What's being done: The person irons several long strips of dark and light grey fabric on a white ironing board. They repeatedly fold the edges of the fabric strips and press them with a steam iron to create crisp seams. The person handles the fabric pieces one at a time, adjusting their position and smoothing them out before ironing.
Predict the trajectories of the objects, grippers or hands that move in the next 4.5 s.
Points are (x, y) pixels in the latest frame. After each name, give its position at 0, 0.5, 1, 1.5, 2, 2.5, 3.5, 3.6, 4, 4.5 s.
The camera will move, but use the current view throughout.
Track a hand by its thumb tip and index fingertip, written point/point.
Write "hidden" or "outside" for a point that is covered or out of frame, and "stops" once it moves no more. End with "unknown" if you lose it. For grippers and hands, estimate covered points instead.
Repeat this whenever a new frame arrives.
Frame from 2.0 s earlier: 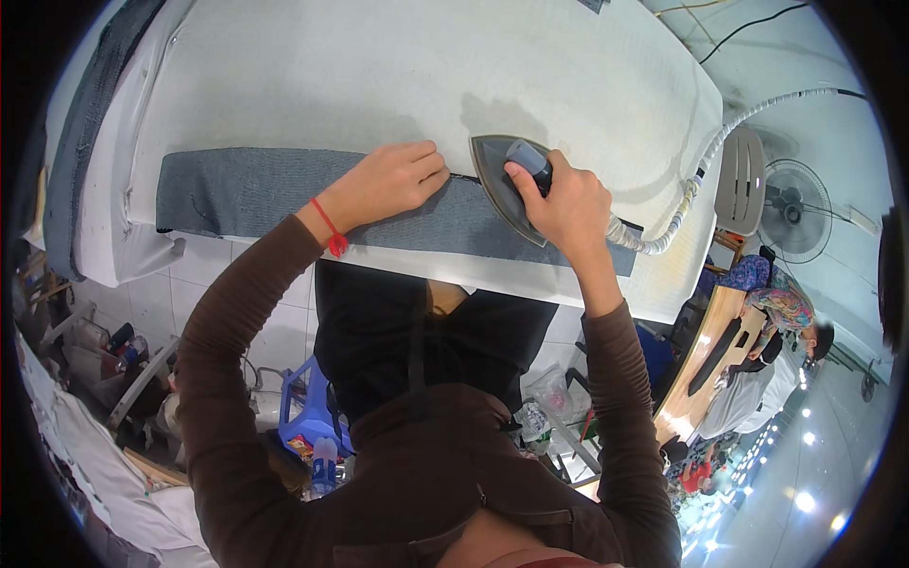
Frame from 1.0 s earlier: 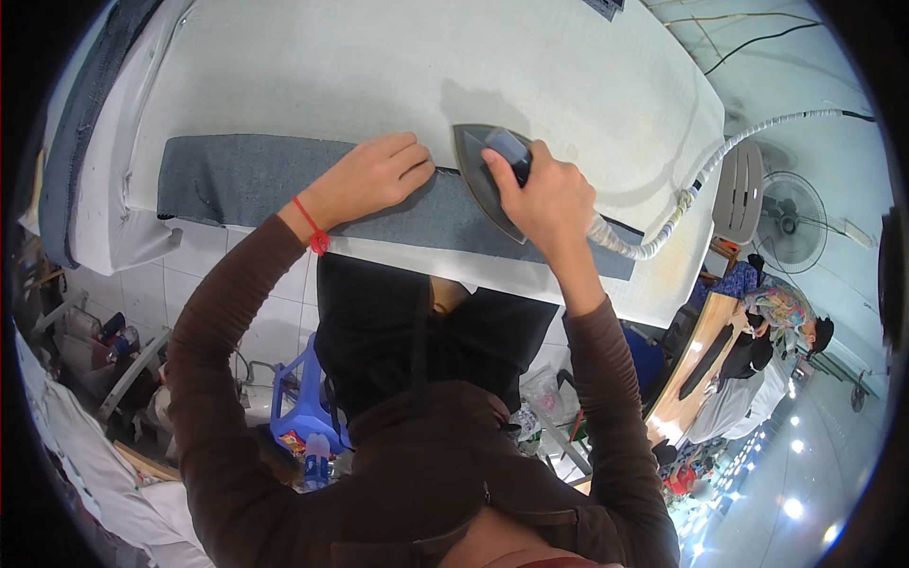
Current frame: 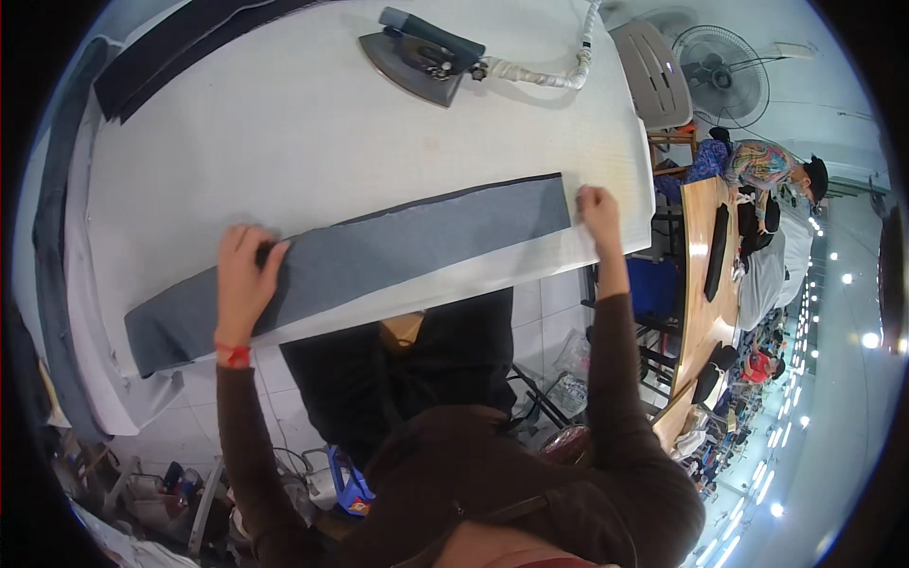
steam iron: (423, 60) (423, 60) (423, 60) (423, 60) (423, 60) (423, 60) (476, 166) (470, 170) (463, 176) (449, 183)
long grey fabric strip: (381, 253) (422, 225) (396, 232) (401, 239) (396, 236) (379, 242) (388, 241) (382, 241) (393, 238) (376, 245)
left hand: (278, 246)/(268, 243) (341, 211)/(334, 207) (369, 203)/(360, 198) (369, 222)/(377, 209) (403, 227)/(397, 191) (419, 237)/(411, 199) (418, 237)/(413, 202) (414, 235)/(410, 201) (368, 223)/(383, 204) (337, 229)/(346, 213)
right hand: (580, 182)/(580, 190) (608, 179)/(614, 186) (420, 192)/(419, 182) (424, 209)/(412, 196) (416, 238)/(417, 197) (432, 171)/(430, 138) (472, 172)/(501, 161) (469, 179)/(499, 163) (460, 191)/(493, 173) (448, 199)/(481, 175)

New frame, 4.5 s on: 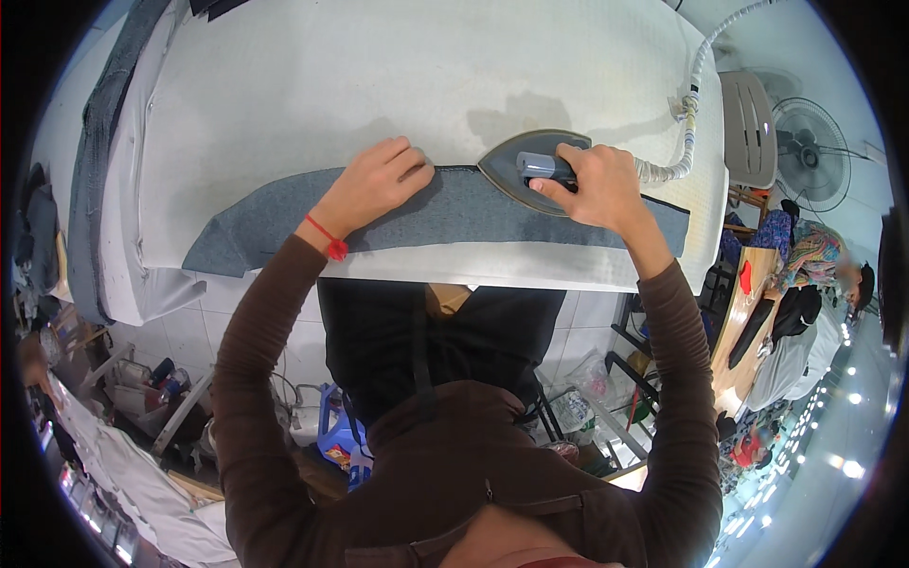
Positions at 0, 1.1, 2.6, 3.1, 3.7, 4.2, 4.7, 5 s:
steam iron: (537, 170) (487, 168) (508, 39) stops
long grey fabric strip: (446, 209) (417, 211) (453, 203) (437, 205) (458, 211) (430, 209) stops
left hand: (411, 181)/(425, 168) (382, 185)/(391, 171) (343, 187)/(349, 172) (221, 249)/(197, 244) (199, 273)/(191, 248) (210, 202)/(206, 171) (422, 176)/(417, 158) (419, 171)/(419, 166)
right hand: (531, 185)/(569, 172) (490, 187)/(528, 167) (703, 159)/(706, 162) (684, 219)/(685, 231) (645, 216)/(667, 200) (596, 219)/(618, 195) (453, 170)/(455, 161) (453, 172)/(451, 166)

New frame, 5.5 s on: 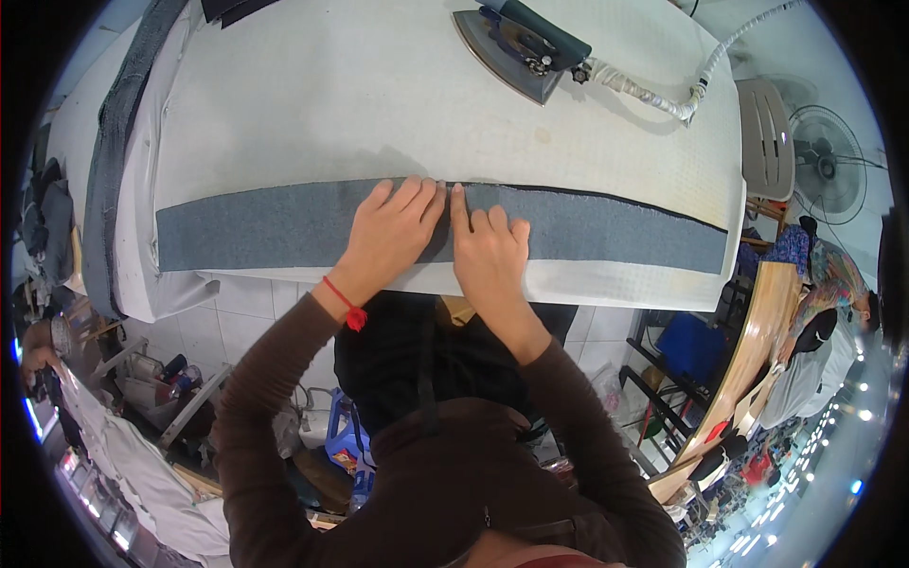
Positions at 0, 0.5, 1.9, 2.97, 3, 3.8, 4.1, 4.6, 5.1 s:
steam iron: (521, 48) (521, 48) (542, 87) (529, 195) (527, 195) (522, 194) (521, 192) (501, 188) (511, 189)
long grey fabric strip: (446, 227) (463, 224) (482, 225) (457, 226) (454, 225) (431, 226) (434, 227) (426, 225) (421, 228)
left hand: (425, 217)/(446, 188) (443, 232)/(453, 187) (464, 228)/(472, 182) (427, 217)/(443, 186) (423, 215)/(440, 185) (408, 198)/(414, 185) (400, 200)/(413, 188) (394, 198)/(404, 184) (388, 206)/(401, 195)
right hand: (464, 227)/(463, 194) (546, 74)/(555, 66) (536, 58)/(563, 62) (515, 210)/(545, 185) (513, 211)/(543, 185) (507, 211)/(536, 186) (507, 211)/(534, 186) (484, 208)/(514, 181) (494, 205)/(523, 180)

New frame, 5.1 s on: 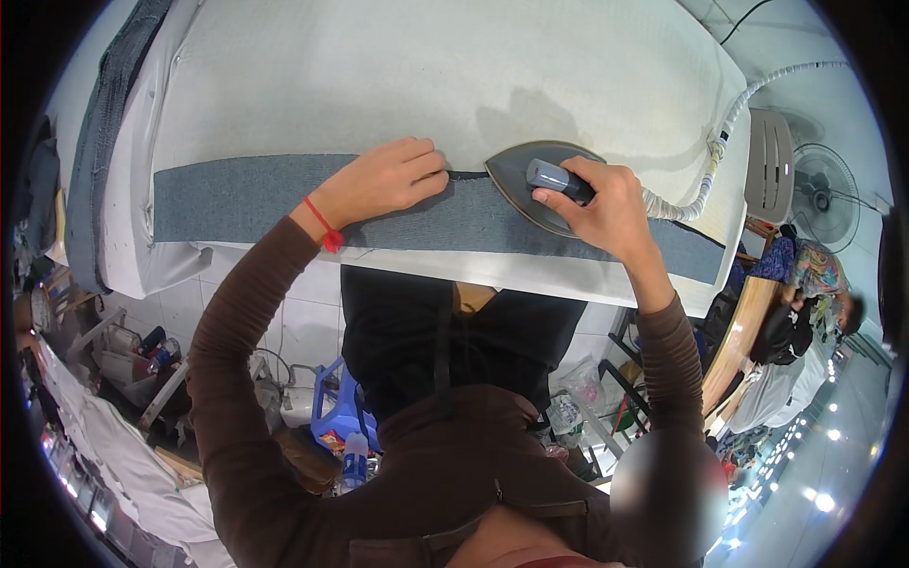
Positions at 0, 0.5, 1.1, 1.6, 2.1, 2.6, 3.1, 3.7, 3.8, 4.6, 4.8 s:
steam iron: (548, 185) (533, 183) (531, 184) (597, 73) (608, 62) stops
long grey fabric strip: (454, 213) (456, 214) (458, 212) (476, 210) (478, 212) (440, 204) (411, 207) (413, 215) (413, 216) (441, 211) (447, 209)
left hand: (420, 187)/(437, 176) (418, 184)/(436, 171) (414, 180)/(434, 165) (417, 180)/(434, 165) (278, 175)/(262, 154) (173, 180)/(162, 173) (407, 162)/(404, 146) (396, 177)/(412, 166) (396, 188)/(412, 170) (440, 220)/(445, 178) (446, 224)/(458, 177)
right hand: (535, 199)/(562, 178) (522, 199)/(551, 176) (516, 199)/(546, 178) (616, 47)/(639, 41) (643, 249)/(654, 239) (485, 182)/(489, 160) (432, 164)/(432, 157) (438, 198)/(429, 172) (436, 213)/(428, 181) (443, 226)/(454, 184) (458, 228)/(465, 189)

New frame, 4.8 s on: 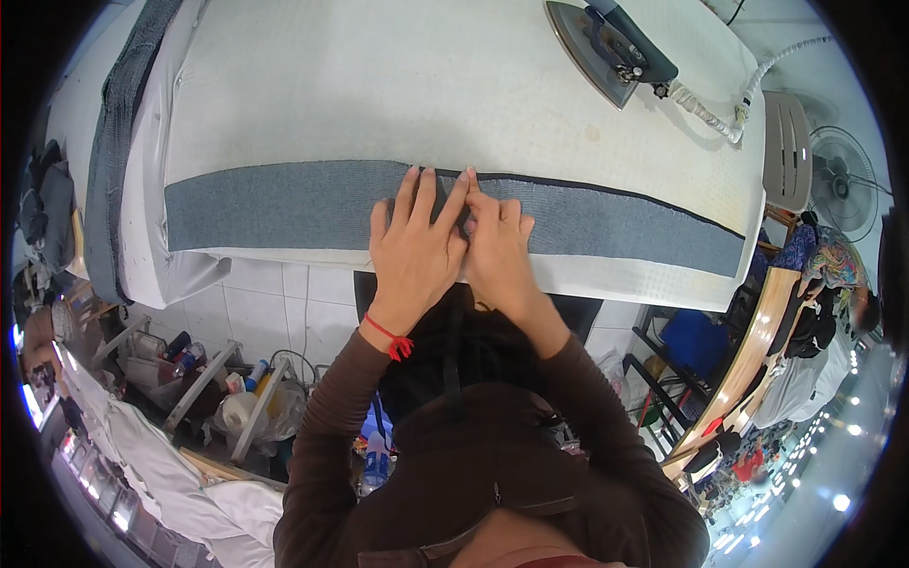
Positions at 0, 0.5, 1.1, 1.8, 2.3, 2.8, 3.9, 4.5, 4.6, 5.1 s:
steam iron: (611, 51) (620, 56) (614, 85) (576, 182) (572, 200) (542, 190) (538, 187) (528, 188) (536, 188) (505, 183)
long grey fabric strip: (452, 210) (416, 175) (410, 151) (441, 200) (487, 224) (456, 216) (442, 220) stops
left hand: (452, 226)/(460, 178) (476, 219)/(470, 171) (491, 195)/(485, 149) (464, 220)/(475, 176) (465, 229)/(477, 189) (419, 186)/(429, 171) (395, 190)/(409, 178) (395, 192)/(407, 177) (394, 194)/(405, 181) (391, 193)/(399, 185)
right hand: (465, 228)/(469, 188) (620, 16)/(630, 30) (608, 48)/(627, 57) (574, 181)/(603, 169) (558, 214)/(598, 201) (527, 213)/(571, 196) (521, 208)/(566, 191) (508, 210)/(554, 191) (514, 210)/(559, 192) (484, 208)/(534, 188)

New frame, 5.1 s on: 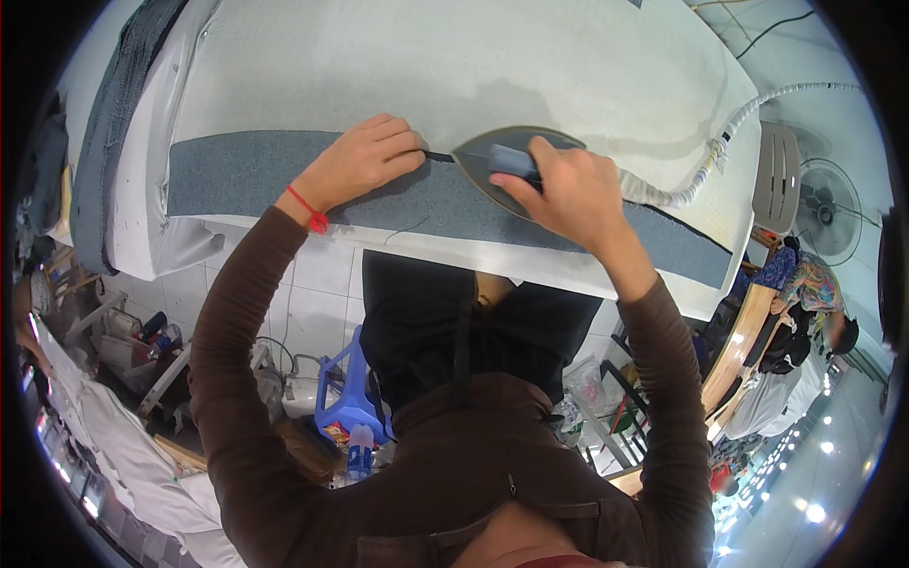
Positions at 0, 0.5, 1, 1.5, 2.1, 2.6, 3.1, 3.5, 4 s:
steam iron: (514, 166) (502, 166) (487, 160) (485, 160) (452, 155) (593, 165) (582, 159) (539, 149) (489, 144)
long grey fabric strip: (440, 197) (419, 192) (410, 193) (406, 188) (398, 190) (431, 194) (419, 191) (401, 185) (405, 186)
left hand: (403, 165)/(414, 157) (382, 153)/(389, 141) (363, 162)/(376, 149) (364, 155)/(376, 141) (360, 156)/(375, 141) (266, 156)/(250, 133) (215, 140)/(215, 117) (331, 142)/(324, 128) (343, 147)/(343, 139)
right hand: (497, 185)/(544, 172) (481, 182)/(532, 170) (465, 176)/(518, 164) (461, 171)/(513, 161) (438, 170)/(491, 157) (594, 160)/(618, 161) (579, 150)/(606, 151) (534, 141)/(568, 137) (479, 139)/(522, 132)

